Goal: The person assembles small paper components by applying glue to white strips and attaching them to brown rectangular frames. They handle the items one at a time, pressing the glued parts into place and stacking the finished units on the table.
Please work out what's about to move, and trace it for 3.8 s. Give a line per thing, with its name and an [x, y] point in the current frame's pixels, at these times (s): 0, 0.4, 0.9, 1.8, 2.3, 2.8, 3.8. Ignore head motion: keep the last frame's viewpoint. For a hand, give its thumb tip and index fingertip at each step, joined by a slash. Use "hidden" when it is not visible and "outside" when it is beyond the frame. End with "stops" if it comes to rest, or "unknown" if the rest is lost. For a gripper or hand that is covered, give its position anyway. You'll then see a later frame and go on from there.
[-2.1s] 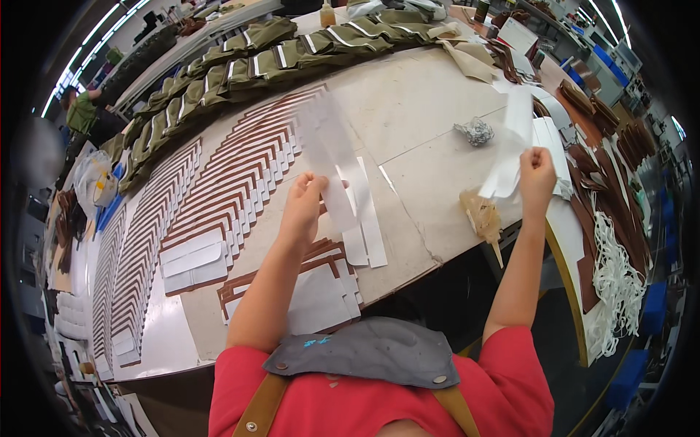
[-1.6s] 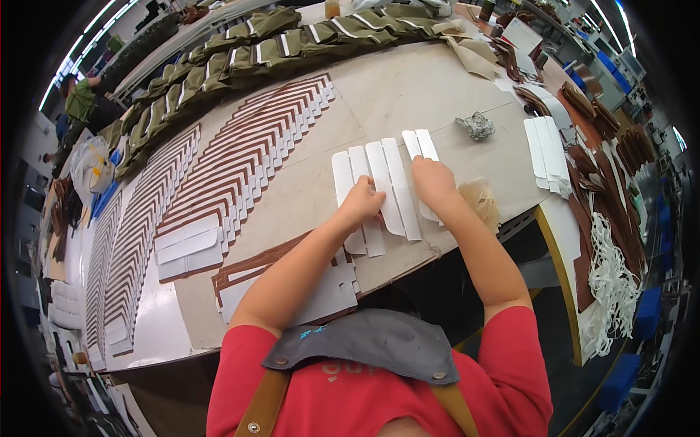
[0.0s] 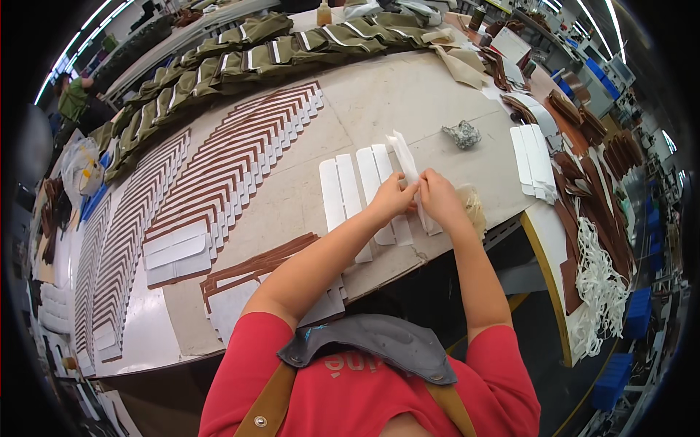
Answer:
white slotted paper piece: [410, 175] [400, 150] [423, 184] [414, 197] stops
narrow white paper strip: hidden [473, 143] [501, 170] stops
amber glue squeeze bottle: [472, 211] [472, 211] [472, 211] [405, 140] [353, 120] [352, 128] [383, 191]
left hand: [419, 184]/[403, 176] [409, 174]/[410, 168] [417, 184]/[402, 162] [335, 244]/[334, 229] [338, 249]/[335, 228] unknown
right hand: [421, 178]/[423, 178] [492, 148]/[490, 150] [493, 176]/[499, 177] [436, 134]/[421, 135] [371, 117]/[387, 115] [373, 122]/[386, 122] [412, 181]/[401, 180]

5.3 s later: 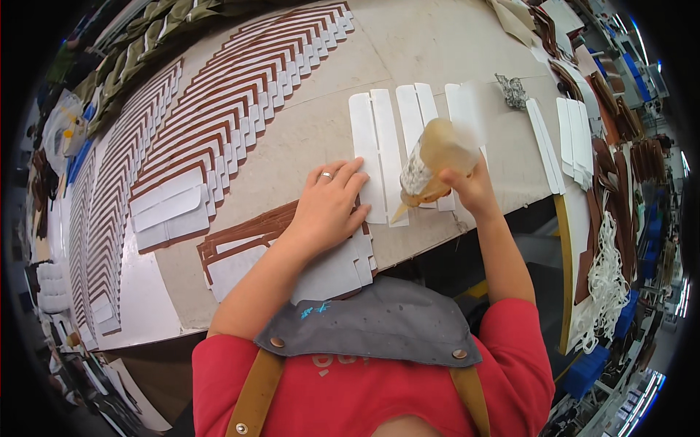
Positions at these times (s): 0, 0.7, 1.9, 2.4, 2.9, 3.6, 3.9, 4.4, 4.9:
amber glue squeeze bottle: [436, 163] [458, 81] [453, 114] [462, 164] [469, 65] [471, 95] [477, 129] [490, 96] [471, 67]
left hand: [364, 205]/[363, 178] [364, 206]/[364, 178] [362, 205]/[362, 178] [361, 204]/[361, 178] [386, 209]/[384, 182] [406, 215]/[410, 195] stops
right hand: [434, 170]/[441, 131] [455, 88]/[476, 71] [459, 105]/[463, 102] [481, 153]/[467, 143] [475, 56]/[473, 60] [479, 85]/[479, 87] [485, 122]/[483, 117] [505, 95]/[497, 88] [474, 61]/[483, 63]

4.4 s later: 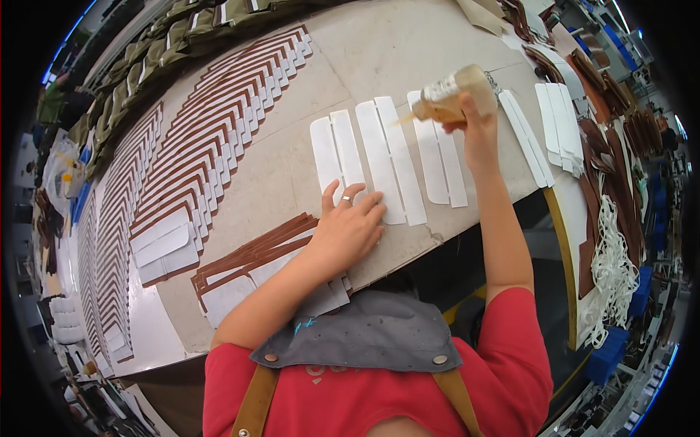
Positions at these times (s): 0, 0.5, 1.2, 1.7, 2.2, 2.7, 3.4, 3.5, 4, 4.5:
amber glue squeeze bottle: [452, 97] [431, 70] [442, 110] [456, 178] [466, 94] [437, 71] [460, 118] [464, 130] [494, 132] [471, 70]
left hand: [377, 228]/[379, 211] [377, 231]/[382, 212] [377, 229]/[380, 211] [375, 227]/[379, 210] [375, 227]/[379, 210] [376, 230]/[380, 212] [375, 226]/[378, 211] [375, 226]/[379, 211] [375, 229]/[377, 211] [421, 213]/[423, 192]
right hand: [465, 94]/[460, 87] [431, 63]/[445, 63] [445, 101]/[449, 97] [445, 206]/[461, 143] [460, 102]/[481, 85] [427, 74]/[450, 62] [464, 112]/[471, 106] [469, 124]/[474, 116] [507, 133]/[494, 122] [473, 65]/[486, 68]

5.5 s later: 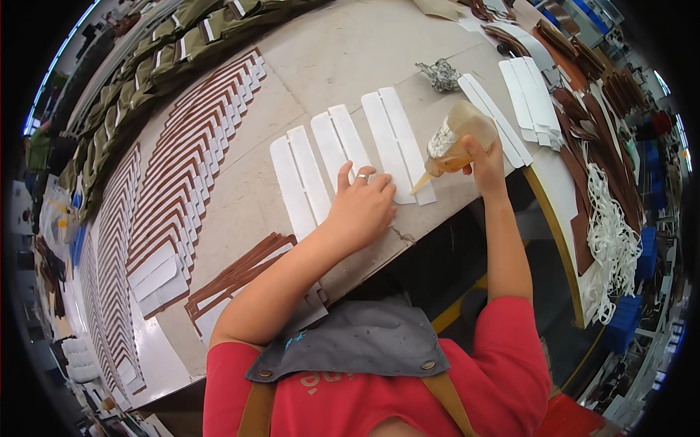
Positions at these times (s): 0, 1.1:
amber glue squeeze bottle: [458, 140] [439, 79]
right hand: [464, 132]/[466, 121] [439, 72]/[451, 71]

